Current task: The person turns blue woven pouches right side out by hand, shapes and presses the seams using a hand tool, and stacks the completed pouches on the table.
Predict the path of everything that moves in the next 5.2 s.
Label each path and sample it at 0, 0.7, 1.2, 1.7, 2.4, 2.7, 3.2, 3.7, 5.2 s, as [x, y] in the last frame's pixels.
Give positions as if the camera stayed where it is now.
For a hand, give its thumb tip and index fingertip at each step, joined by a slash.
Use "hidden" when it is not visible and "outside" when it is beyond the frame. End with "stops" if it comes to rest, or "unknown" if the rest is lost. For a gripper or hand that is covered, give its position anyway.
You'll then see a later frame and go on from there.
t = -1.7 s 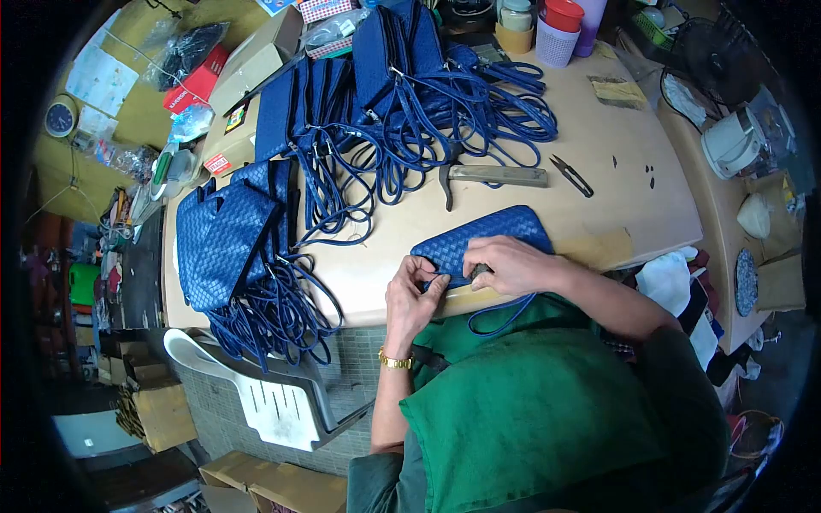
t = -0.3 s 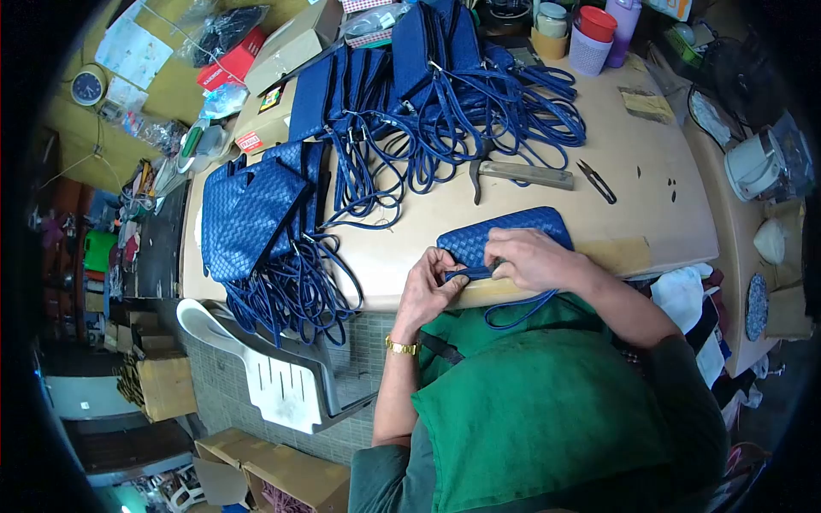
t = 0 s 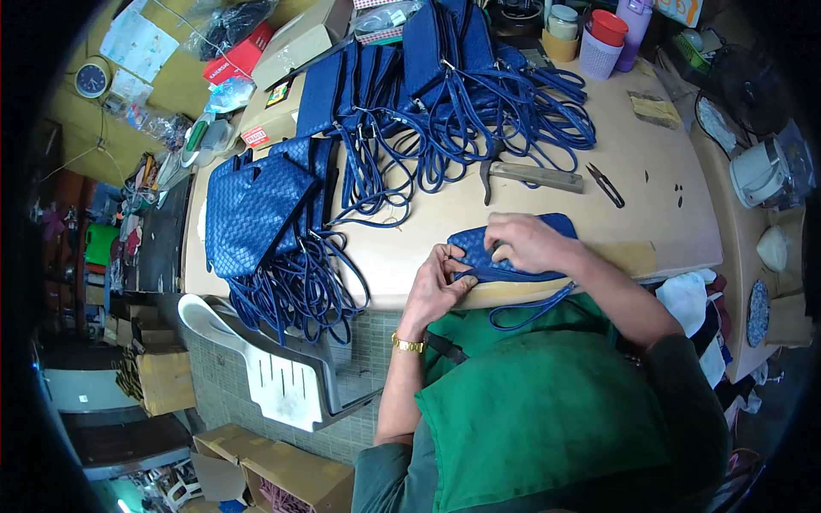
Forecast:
small dark wax lump: [496, 248] [479, 246] [463, 266] [490, 248] [520, 241] [518, 266] [509, 273] [531, 273] [544, 267]
left hand: [475, 279]/[461, 257] [475, 280]/[458, 248] [473, 282]/[455, 247] [473, 275]/[465, 256] [470, 273]/[465, 259] [486, 275]/[481, 270] [484, 276]/[480, 276] [485, 263]/[479, 260] [529, 267]/[514, 266]
right hand: [496, 258]/[492, 248] [477, 254]/[468, 246] [469, 278]/[461, 270] [487, 262]/[484, 250] [517, 256]/[514, 243] [514, 278]/[513, 265] [506, 288]/[506, 275] [527, 284]/[525, 273] [548, 277]/[547, 263]

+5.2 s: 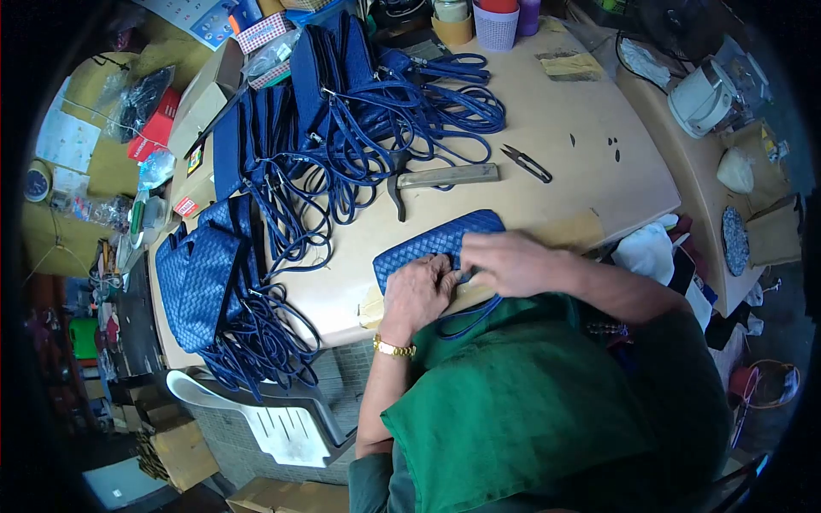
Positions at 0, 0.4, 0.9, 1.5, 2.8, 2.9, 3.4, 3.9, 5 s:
small dark wax lump: [470, 273] [477, 276] [509, 246] [496, 257] [484, 254] [481, 254] hidden hidden hidden
left hand: [458, 274]/[443, 276] [457, 273]/[439, 280] [470, 267]/[442, 282] [470, 266]/[440, 282] [446, 293]/[428, 284] [415, 310]/[406, 294] [410, 305]/[401, 293] stops
right hand: [477, 282]/[472, 268] [482, 287]/[477, 276] [510, 261]/[507, 251] [501, 265]/[499, 251] [478, 270]/[481, 257] [476, 269]/[480, 258] [448, 285]/[446, 272] [445, 274]/[444, 260] [484, 241]/[487, 229]

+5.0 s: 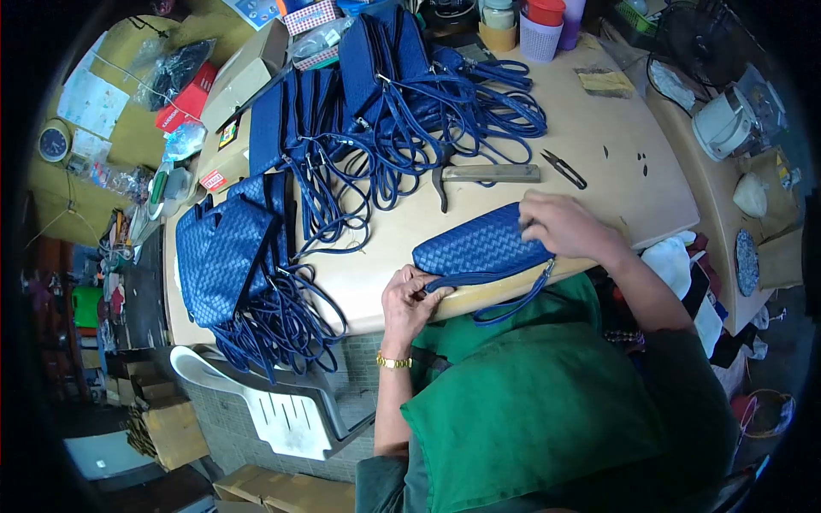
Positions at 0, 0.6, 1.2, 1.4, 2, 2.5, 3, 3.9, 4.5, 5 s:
blue woven pouch with wrist strap: [484, 245] [485, 246] [480, 245] [483, 241] [490, 265] [487, 272] [490, 278] [485, 271] stops
hammer with wooden handle: [478, 173] [478, 173] [478, 173] [478, 173] [478, 173] [478, 173] [475, 176] [467, 182] [414, 203] [448, 209]
small dark wax lump: hidden [564, 150] [502, 242] [484, 267] [570, 132] [562, 127] stops
left hand: [448, 292]/[440, 279] [449, 294]/[445, 284] [444, 276]/[439, 281] [445, 276]/[439, 281] [445, 327]/[462, 303] [504, 284]/[485, 238] [439, 276]/[436, 277] [496, 306]/[477, 271] [494, 305]/[475, 271] [495, 296]/[474, 266]
right hand: [526, 237]/[530, 225] [557, 161]/[554, 152] [504, 257]/[507, 245] [488, 275]/[488, 263] [574, 132]/[562, 114] [504, 289]/[496, 239] [516, 251]/[524, 237] [466, 200]/[473, 179] [410, 215]/[424, 194] [446, 231]/[456, 206]

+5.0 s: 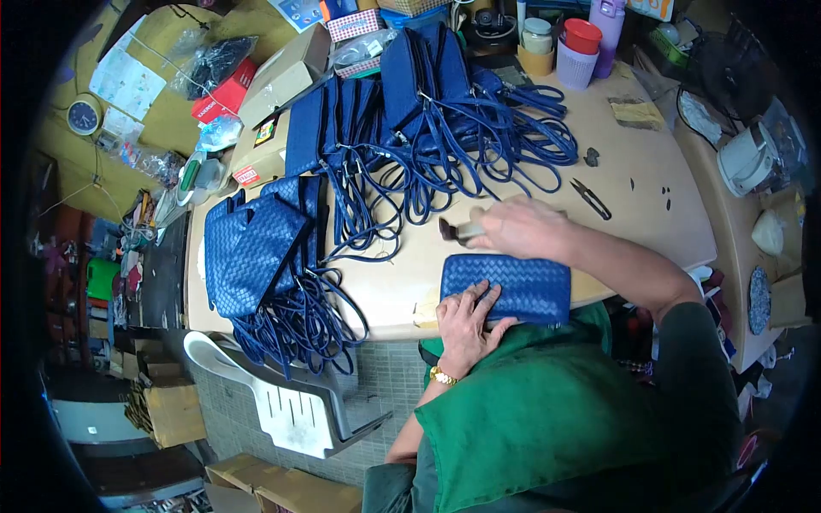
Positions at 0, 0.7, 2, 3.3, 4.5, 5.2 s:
blue woven pouch with wrist strap: [505, 289] [507, 272] [507, 278] [504, 287] [506, 286] [393, 232]
hammer with wooden handle: [477, 230] [595, 246] [544, 232] [496, 221] [498, 214] [560, 212]
left hand: [514, 317]/[497, 287] [510, 308]/[493, 278] [497, 316]/[488, 284] [462, 279]/[442, 268] [457, 271]/[441, 265] [436, 289]/[435, 296]
right hand: [475, 251]/[485, 227] [583, 246]/[593, 240] [534, 241]/[539, 229] [481, 234]/[486, 217] [478, 230]/[486, 203] [540, 193]/[541, 198]

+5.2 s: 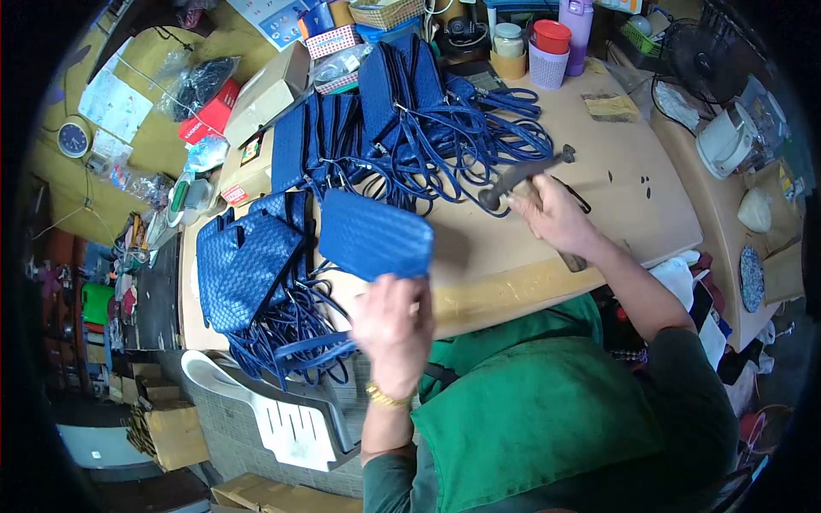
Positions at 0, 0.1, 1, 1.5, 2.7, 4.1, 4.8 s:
blue woven pouch with wrist strap: [375, 237] [417, 255] [419, 260] [477, 278] [492, 301] [496, 309] [502, 304]
hammer with wooden handle: [536, 208] [537, 232] [518, 251] [528, 266] [507, 228] [553, 213] [553, 213]
left hand: [419, 290]/[418, 296] [460, 294]/[458, 290] [470, 313]/[458, 298] [483, 354]/[488, 343] [477, 291]/[464, 263] [440, 286]/[430, 283] [449, 295]/[446, 284]
right hand: [514, 191]/[517, 196] [516, 229]/[525, 223] [497, 258]/[510, 250] [505, 270]/[514, 266] [483, 237]/[495, 231] [467, 284]/[478, 277] [476, 289]/[482, 281]

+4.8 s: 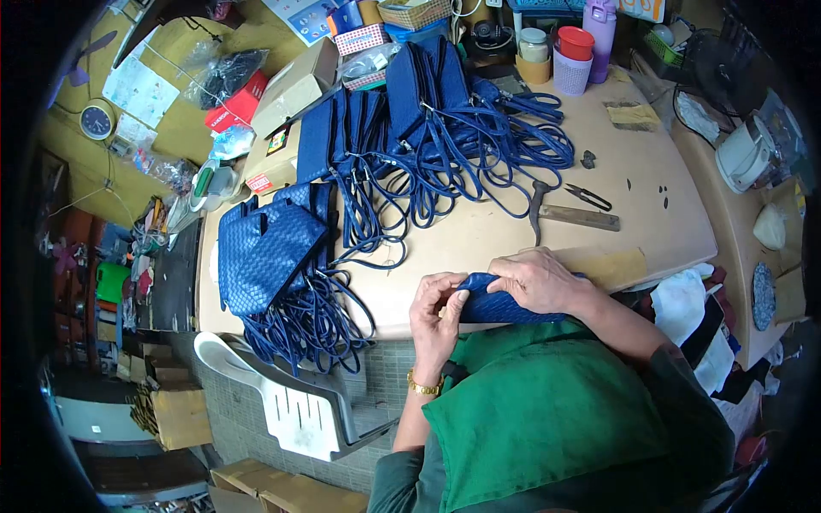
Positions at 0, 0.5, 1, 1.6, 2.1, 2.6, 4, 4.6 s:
blue woven pouch with wrist strap: [516, 301] [508, 307] [513, 315] [514, 308] [469, 269] [475, 307] [467, 279] [462, 284]
left hand: [465, 290]/[463, 279] [466, 286]/[463, 290] [472, 295]/[472, 290] [476, 295]/[473, 292] [435, 294]/[422, 265] [437, 286]/[434, 283] [382, 264]/[360, 265] [425, 287]/[408, 279]
right hand: [492, 285]/[498, 278] [483, 294]/[492, 285] [488, 289]/[495, 290] [485, 280]/[487, 271] [487, 206]/[490, 202] [471, 280]/[469, 264] [511, 312]/[485, 302] [494, 331]/[468, 323]

